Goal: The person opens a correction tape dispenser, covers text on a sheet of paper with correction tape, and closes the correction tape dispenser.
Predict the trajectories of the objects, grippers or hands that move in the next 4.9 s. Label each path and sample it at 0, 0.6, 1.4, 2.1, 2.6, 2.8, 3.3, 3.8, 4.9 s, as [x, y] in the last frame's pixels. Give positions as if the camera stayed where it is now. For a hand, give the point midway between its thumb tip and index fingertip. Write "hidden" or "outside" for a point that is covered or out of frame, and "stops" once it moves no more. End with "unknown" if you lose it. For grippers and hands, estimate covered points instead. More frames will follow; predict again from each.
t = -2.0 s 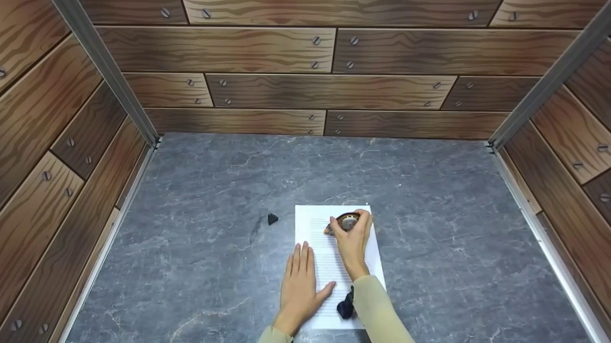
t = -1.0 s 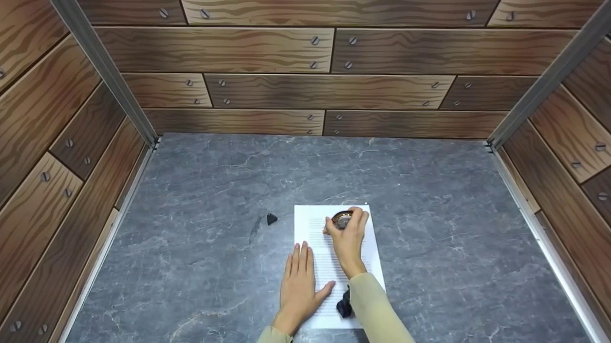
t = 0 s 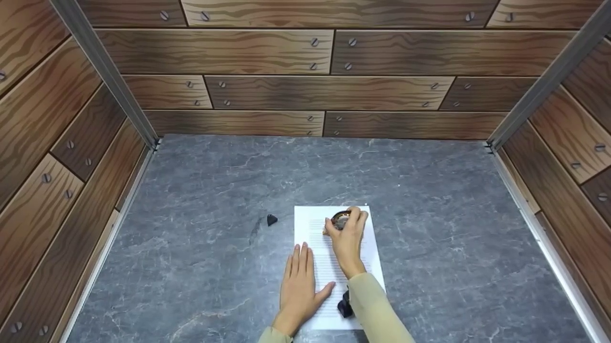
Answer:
correction tape dispenser: [341, 220] [343, 220] [346, 220] [349, 220] [353, 220] [354, 220] [357, 220] [362, 220] [374, 221]
right hand: [344, 218] [346, 218] [349, 218] [353, 217] [356, 217] [356, 217] [359, 217] [365, 217] [377, 218]

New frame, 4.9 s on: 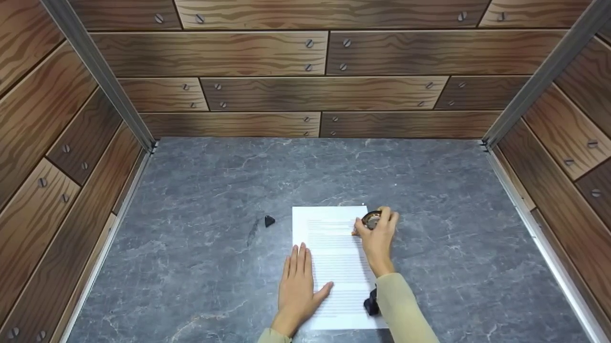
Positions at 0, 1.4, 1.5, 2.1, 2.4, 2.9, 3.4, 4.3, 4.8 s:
correction tape dispenser: [371, 220] [354, 224] [350, 227] [344, 228] [344, 228] [343, 228] [343, 228] [345, 227] [350, 228]
right hand: [374, 217] [357, 221] [354, 223] [348, 224] [347, 224] [347, 224] [345, 225] [347, 224] [353, 224]

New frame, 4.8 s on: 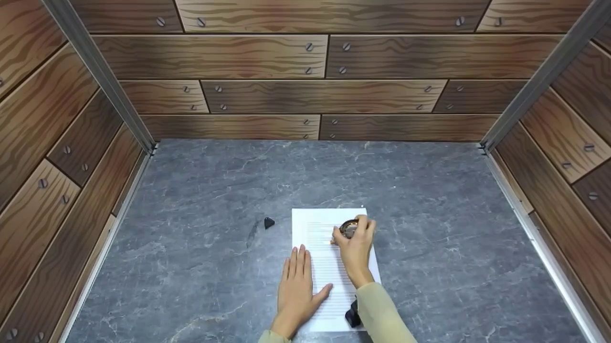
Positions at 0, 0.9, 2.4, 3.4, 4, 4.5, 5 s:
correction tape dispenser: [349, 230] [355, 229] [368, 231] [375, 228] [361, 228] [348, 236] [345, 237]
right hand: [352, 226] [358, 226] [370, 227] [377, 225] [363, 225] [351, 231] [348, 232]

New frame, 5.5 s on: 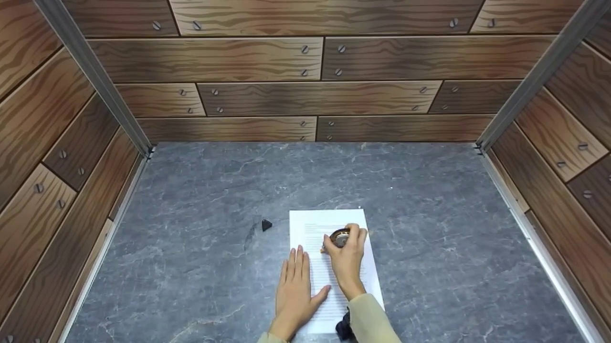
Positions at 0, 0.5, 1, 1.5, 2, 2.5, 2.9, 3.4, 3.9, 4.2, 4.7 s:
correction tape dispenser: [340, 239] [340, 239] [340, 238] [343, 238] [345, 237] [347, 237] [350, 236] [351, 236] [357, 237] [361, 237] [362, 236]
right hand: [342, 234] [342, 234] [342, 234] [345, 234] [347, 233] [348, 234] [352, 233] [353, 233] [359, 233] [363, 233] [364, 233]

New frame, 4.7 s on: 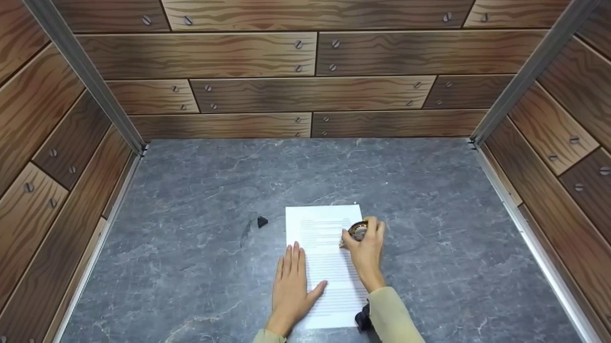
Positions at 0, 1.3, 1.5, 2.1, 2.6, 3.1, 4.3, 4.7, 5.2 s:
correction tape dispenser: [358, 232] [339, 234] [337, 235] [335, 233] [337, 233] [343, 233] [356, 232] [363, 232] [369, 232]
right hand: [360, 228] [341, 231] [339, 231] [337, 231] [340, 230] [345, 230] [357, 229] [364, 229] [370, 228]

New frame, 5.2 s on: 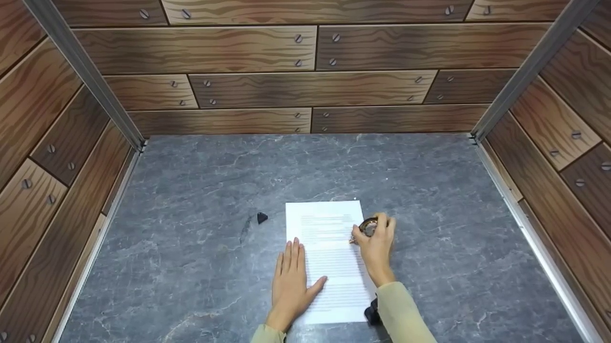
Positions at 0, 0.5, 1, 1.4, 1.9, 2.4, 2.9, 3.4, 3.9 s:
correction tape dispenser: [368, 228] [376, 224] [365, 231] [355, 233] [336, 240] [333, 239] stops
right hand: [369, 224] [376, 221] [368, 226] [357, 229] [340, 234] [336, 234] stops

